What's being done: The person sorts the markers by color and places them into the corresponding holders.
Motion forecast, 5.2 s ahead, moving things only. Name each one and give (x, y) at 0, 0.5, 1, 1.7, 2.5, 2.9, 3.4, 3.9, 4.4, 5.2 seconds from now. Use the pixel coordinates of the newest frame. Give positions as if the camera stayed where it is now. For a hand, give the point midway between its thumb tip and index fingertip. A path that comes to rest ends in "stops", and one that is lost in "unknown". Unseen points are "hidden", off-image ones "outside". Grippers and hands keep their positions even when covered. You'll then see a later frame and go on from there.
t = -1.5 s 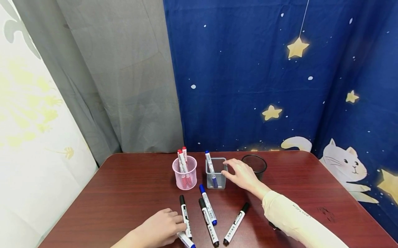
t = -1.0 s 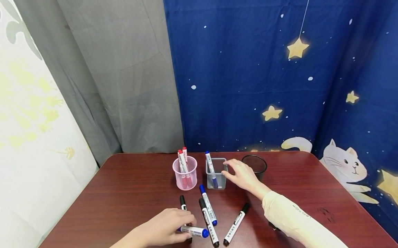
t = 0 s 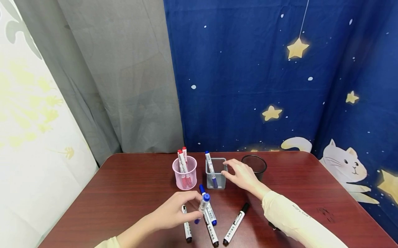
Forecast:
blue-capped white marker: (203, 207) (202, 192) (201, 175) (203, 156) (207, 148) (209, 149) (209, 153) (213, 170) stops
left hand: (200, 212) (200, 194) (199, 178) (200, 156) (205, 148) (206, 148) (207, 152) (201, 150) (200, 178) (212, 211)

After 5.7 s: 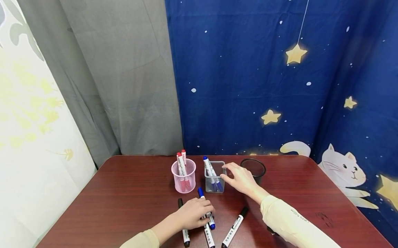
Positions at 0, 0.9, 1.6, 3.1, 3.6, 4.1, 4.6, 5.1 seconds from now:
blue-capped white marker: (207, 209) (203, 211) (204, 212) (210, 197) (206, 178) (207, 164) (208, 157) (209, 152)
black-capped white marker: (207, 229) (195, 233) (194, 226) stops
left hand: (208, 219) (203, 220) (204, 220) (208, 196) (204, 172) (204, 156) (205, 148) (206, 143)

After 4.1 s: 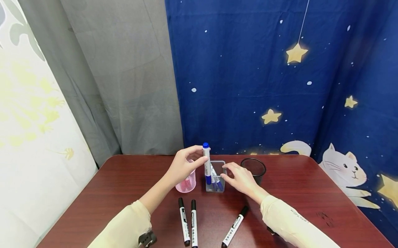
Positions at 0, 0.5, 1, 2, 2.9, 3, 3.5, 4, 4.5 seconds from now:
blue-capped white marker: (207, 163) (208, 156) (210, 152) (212, 156) (214, 172) stops
left hand: (204, 155) (205, 148) (206, 143) (208, 147) (194, 153) (191, 156) (187, 177) (193, 209) (183, 225)
right hand: (218, 171) (218, 171) (219, 171) (218, 172) (218, 172) (218, 172) (218, 172) (221, 170) (242, 163)

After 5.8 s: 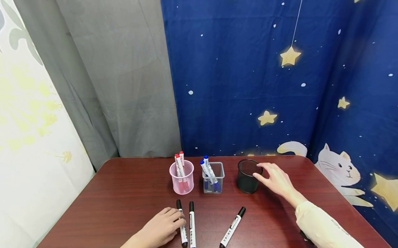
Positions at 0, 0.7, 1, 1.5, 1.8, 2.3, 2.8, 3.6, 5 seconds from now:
black-capped white marker: (182, 224) (177, 227) (174, 231) (181, 223) (186, 213) (197, 198) (215, 184) (228, 167) (241, 155)
left hand: (176, 228) (173, 230) (170, 231) (177, 224) (184, 216) (195, 200) (213, 185) (227, 167) (240, 153)

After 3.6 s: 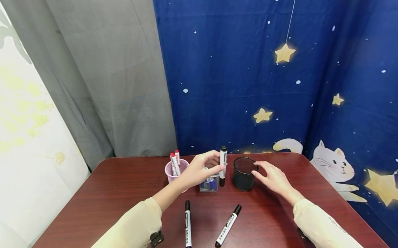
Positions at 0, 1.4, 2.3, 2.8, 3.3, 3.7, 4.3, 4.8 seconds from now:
black-capped white marker: (223, 166) (237, 153) (242, 152) (241, 170) stops
left hand: (221, 165) (235, 151) (240, 149) (237, 146) (226, 165) (205, 204) (188, 223) (185, 225)

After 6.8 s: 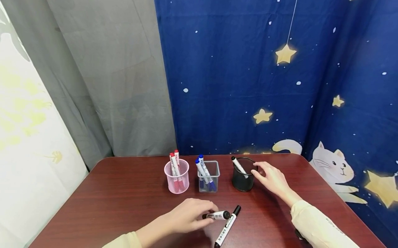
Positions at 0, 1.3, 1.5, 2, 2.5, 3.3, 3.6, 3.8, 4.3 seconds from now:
black-capped white marker: (216, 216) (235, 171) (236, 166) (239, 155) (240, 153) (242, 167) stops
left hand: (211, 219) (233, 175) (234, 170) (237, 160) (238, 154) (238, 151) (237, 155) (235, 162) (232, 191)

